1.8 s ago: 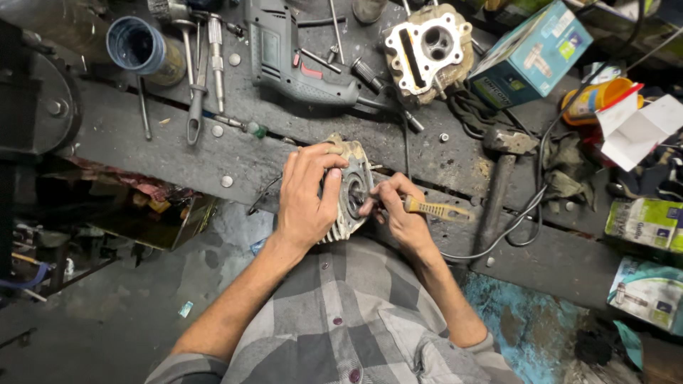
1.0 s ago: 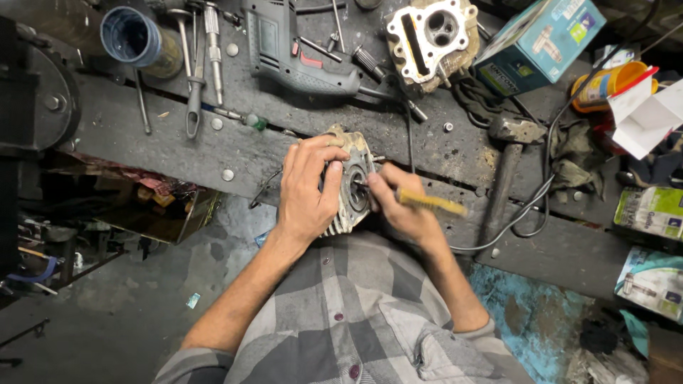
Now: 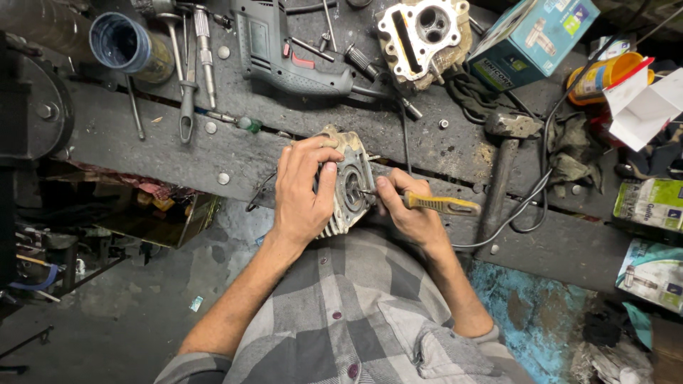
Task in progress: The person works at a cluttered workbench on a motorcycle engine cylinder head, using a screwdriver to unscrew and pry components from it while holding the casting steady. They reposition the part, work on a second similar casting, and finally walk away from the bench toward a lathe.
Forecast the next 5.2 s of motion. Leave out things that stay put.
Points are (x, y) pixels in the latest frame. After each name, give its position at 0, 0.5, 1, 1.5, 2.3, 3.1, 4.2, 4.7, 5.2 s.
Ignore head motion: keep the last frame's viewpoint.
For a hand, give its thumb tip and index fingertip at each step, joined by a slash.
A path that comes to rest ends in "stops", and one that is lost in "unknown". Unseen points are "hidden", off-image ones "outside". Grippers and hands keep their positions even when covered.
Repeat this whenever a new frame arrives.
large finned cylinder head: (346, 182) (346, 183) (345, 183) (346, 182) (344, 184) (301, 195) (321, 188) (324, 186) (347, 171)
yellow-handled screwdriver: (420, 201) (421, 190) (419, 206) (418, 193) (411, 203) (399, 217) (354, 263) (386, 243) (439, 202)
left hand: (330, 165)/(335, 156) (332, 166)/(336, 157) (331, 167)/(336, 158) (330, 165)/(334, 157) (337, 173)/(333, 160) (256, 190)/(246, 176) (283, 195)/(274, 187) (289, 188)/(281, 180) (346, 161)/(341, 150)
right hand: (379, 182)/(383, 200) (379, 175)/(379, 193) (381, 185)/(381, 199) (373, 184)/(385, 204) (371, 189)/(380, 207) (356, 215)/(358, 208) (319, 233)/(318, 226) (342, 226)/(342, 220) (397, 182)/(399, 177)

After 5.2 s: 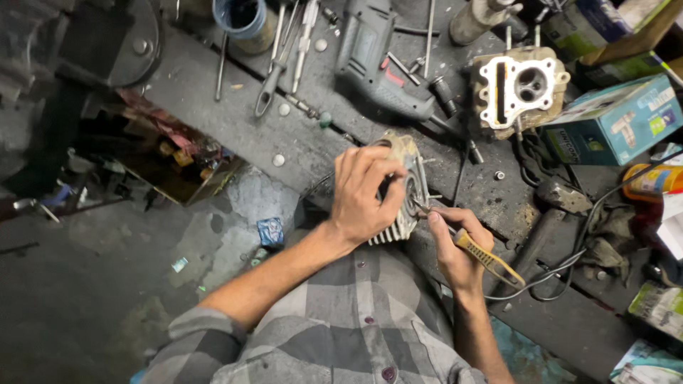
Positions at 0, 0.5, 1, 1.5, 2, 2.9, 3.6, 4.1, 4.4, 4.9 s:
large finned cylinder head: (399, 190) (396, 190) (394, 191) (394, 190) (395, 190) (394, 190) (394, 191) (394, 191) (392, 190) (343, 189)
yellow-handled screwdriver: (470, 245) (449, 249) (451, 250) (458, 228) (467, 210) (442, 258) (455, 244) (440, 260) (453, 248) (478, 253)
left hand: (400, 180)/(401, 169) (383, 185)/(386, 182) (384, 187)/(384, 184) (380, 184)/(384, 181) (384, 182)/(385, 175) (383, 182)/(384, 176) (380, 183)/(382, 177) (377, 183)/(379, 176) (377, 177)/(372, 172) (311, 154)/(311, 144)
right hand: (434, 214)/(437, 209) (415, 220)/(418, 215) (413, 222)/(414, 219) (416, 213)/(425, 221) (423, 202)/(426, 209) (418, 229)/(415, 229) (428, 221)/(422, 230) (413, 227)/(413, 234) (429, 222)/(422, 226) (476, 237)/(448, 223)

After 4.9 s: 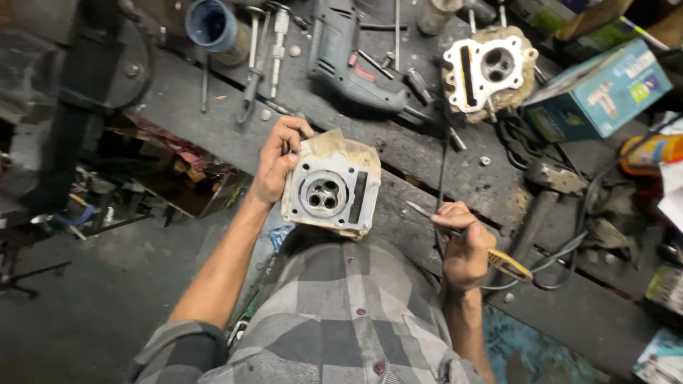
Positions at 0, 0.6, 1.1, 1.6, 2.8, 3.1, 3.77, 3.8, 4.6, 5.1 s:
large finned cylinder head: (331, 188) (339, 176) (341, 175) (341, 174) (350, 170) (348, 170) (349, 171) (346, 170) (337, 176) (335, 149)
yellow-handled screwdriver: (472, 242) (399, 208) (404, 191) (415, 188) (402, 187) (395, 188) (396, 175) (394, 177) (491, 197) (475, 203)
left hand: (296, 156)/(297, 146) (306, 145)/(314, 133) (310, 137)/(320, 123) (314, 131)/(326, 121) (321, 130)/(336, 116) (321, 129)/(337, 117) (321, 128)/(336, 115) (321, 128)/(336, 114) (330, 174)/(320, 128) (352, 198)/(325, 93)
right hand: (469, 226)/(440, 215) (373, 202)/(376, 202) (384, 184)/(383, 185) (386, 178)/(384, 178) (370, 177)/(379, 172) (362, 188)/(368, 181) (360, 176)/(369, 175) (359, 175)/(369, 174) (485, 182)/(477, 186) (477, 187)/(463, 193)

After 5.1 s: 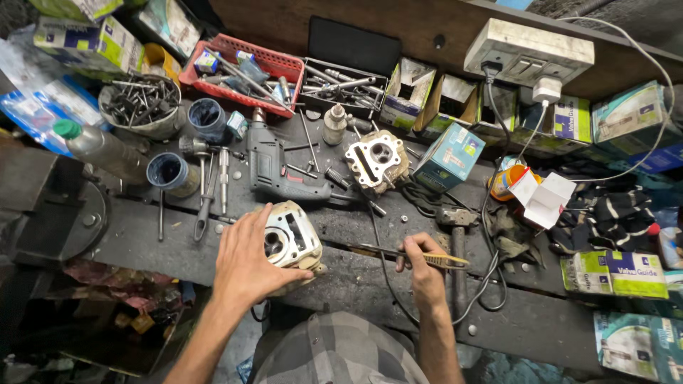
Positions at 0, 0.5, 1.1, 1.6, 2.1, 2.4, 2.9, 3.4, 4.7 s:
large finned cylinder head: (286, 241) (280, 238) (276, 227) (277, 228) (280, 229) (278, 230) (274, 232) (278, 229) (277, 227)
small cylinder head with studs: (377, 160) (377, 160) (377, 160) (372, 155) (380, 172) (363, 265) stops
yellow-handled screwdriver: (414, 255) (436, 257) (403, 176) (381, 159) (397, 180) (375, 291) (376, 287) (351, 299) (338, 287)
left hand: (311, 281)/(268, 199) (273, 190)/(267, 178) (281, 235)/(274, 228) (284, 231)/(278, 227) (286, 223)/(282, 219) (284, 225)/(280, 221) (235, 235)/(228, 213) (274, 256)/(261, 232) (283, 259)/(272, 238)
right hand: (409, 241)/(402, 250) (428, 246)/(419, 232) (357, 197)/(402, 157) (358, 180)/(392, 130) (377, 197)/(408, 145) (354, 304)/(378, 266) (355, 310)/(374, 274) (340, 294)/(339, 275) (330, 280)/(331, 282)

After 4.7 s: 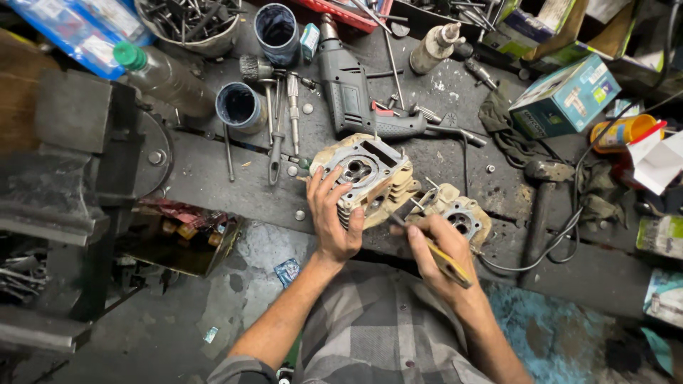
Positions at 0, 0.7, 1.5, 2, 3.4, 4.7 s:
small cylinder head with studs: (452, 221) (452, 221) (452, 221) (452, 227) (514, 266) (440, 228)
yellow-handled screwdriver: (432, 249) outside (398, 75) stops
long green-handled screwdriver: hidden hidden hidden hidden (509, 230) (499, 242)
left hand: (358, 207)/(345, 183) (317, 198)/(281, 189) (350, 239)/(342, 232) (431, 207)/(431, 191) (502, 252)/(507, 247) (439, 202)/(442, 184)
right hand: (409, 232)/(408, 233) outside (454, 172)/(455, 149) (460, 198)/(455, 184) (526, 205)/(550, 188) (585, 263)/(531, 266)

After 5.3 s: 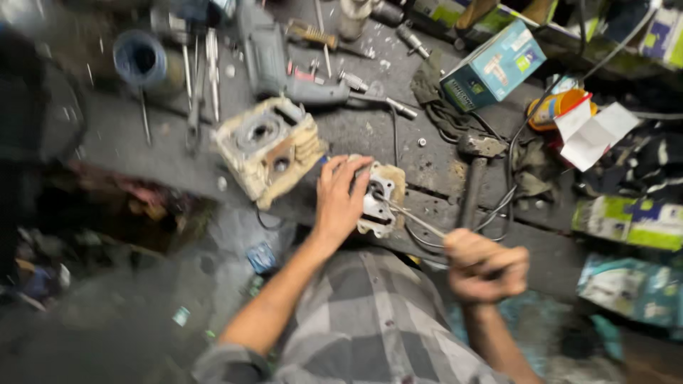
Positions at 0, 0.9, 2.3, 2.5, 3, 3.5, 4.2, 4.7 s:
small cylinder head with studs: (377, 198) (376, 205) (379, 194) (377, 194) (376, 191) (378, 190) (381, 169) (380, 169)
long green-handled screwdriver: (427, 226) (437, 216) (431, 212) (429, 202) (420, 216) (419, 216) (397, 211) (433, 205)
left hand: (367, 175)/(366, 161) (356, 214)/(343, 176) (381, 222)/(351, 167) (380, 224)/(353, 165) (382, 220)/(353, 164) (383, 218)/(350, 162) (390, 186)/(350, 143) (387, 186)/(344, 144)
right hand: (539, 280)/(490, 258) (476, 223)/(471, 241) (498, 238)/(481, 251) (511, 210)/(490, 229) (498, 232)/(483, 245) (483, 236)/(473, 244) (422, 269)/(412, 265) (475, 239)/(453, 246)

